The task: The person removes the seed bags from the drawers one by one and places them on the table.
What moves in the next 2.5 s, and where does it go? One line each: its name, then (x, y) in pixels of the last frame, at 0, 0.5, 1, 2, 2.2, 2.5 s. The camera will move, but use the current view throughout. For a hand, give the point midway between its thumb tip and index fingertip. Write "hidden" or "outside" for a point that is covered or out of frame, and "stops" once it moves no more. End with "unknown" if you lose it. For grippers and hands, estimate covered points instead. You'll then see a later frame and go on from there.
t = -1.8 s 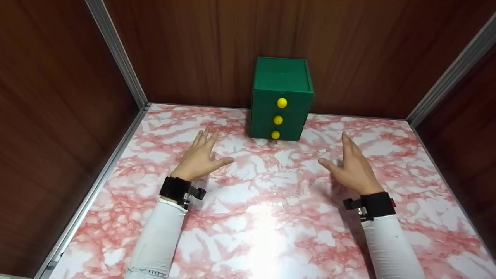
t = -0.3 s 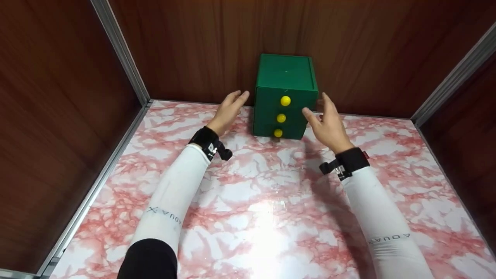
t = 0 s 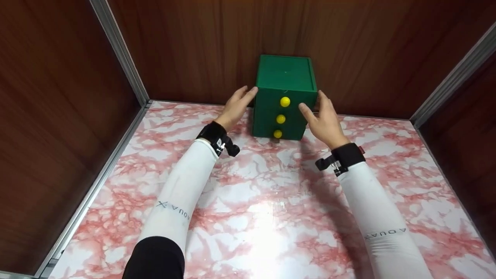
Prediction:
left hand: (255, 85) (262, 81) (263, 77) (261, 85) stops
right hand: (315, 95) (313, 91) (307, 88) (288, 98) stops

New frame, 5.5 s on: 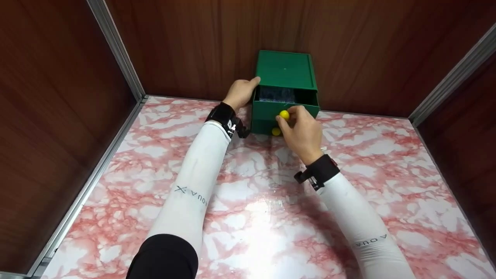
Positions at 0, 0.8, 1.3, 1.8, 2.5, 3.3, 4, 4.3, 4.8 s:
right hand: (287, 112) (286, 119) (288, 121) (288, 124) (287, 130) (286, 137) (286, 140) stops

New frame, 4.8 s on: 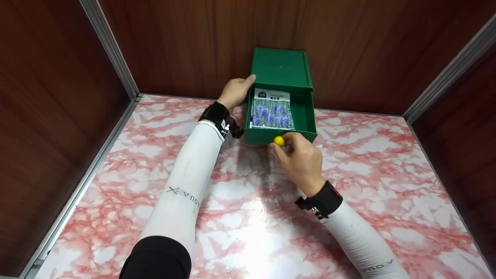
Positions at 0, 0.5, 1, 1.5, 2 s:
left hand: (257, 80) (256, 82) (248, 83) (241, 75) (248, 72)
right hand: (282, 139) (282, 141) (285, 140) (298, 122) (304, 102)

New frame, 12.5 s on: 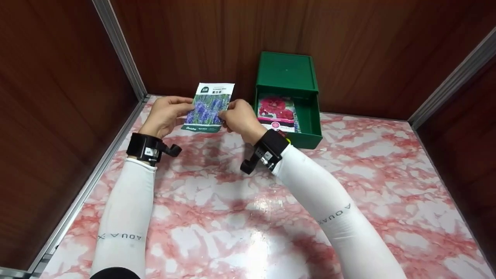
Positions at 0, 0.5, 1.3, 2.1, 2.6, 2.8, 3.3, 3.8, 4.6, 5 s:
lavender seed packet: (208, 108) (208, 118) (219, 137) (233, 141) stops
left hand: (199, 102) (198, 111) (210, 133) (222, 138) (224, 138) (225, 138) (223, 141) (224, 142) (225, 139) (220, 133)
right hand: (225, 112) (221, 121) (235, 138) (249, 142) (252, 140) (253, 139) (252, 140) (253, 138) (251, 138) (244, 137)

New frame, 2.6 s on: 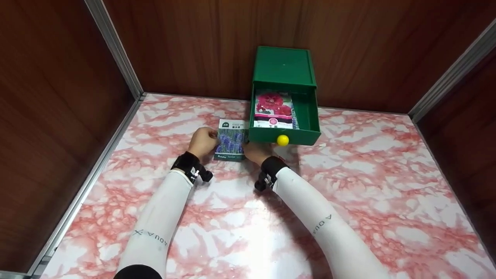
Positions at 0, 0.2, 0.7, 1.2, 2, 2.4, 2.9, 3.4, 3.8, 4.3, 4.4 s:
left hand: (222, 135) (223, 135) (221, 138) (222, 139) (223, 136) (218, 130) (205, 119) (193, 111) (197, 107) (210, 100) (214, 98)
right hand: (250, 137) (251, 136) (250, 136) (251, 135) (249, 135) (242, 134) (224, 134) (206, 130) (205, 119) (236, 101) (246, 98)

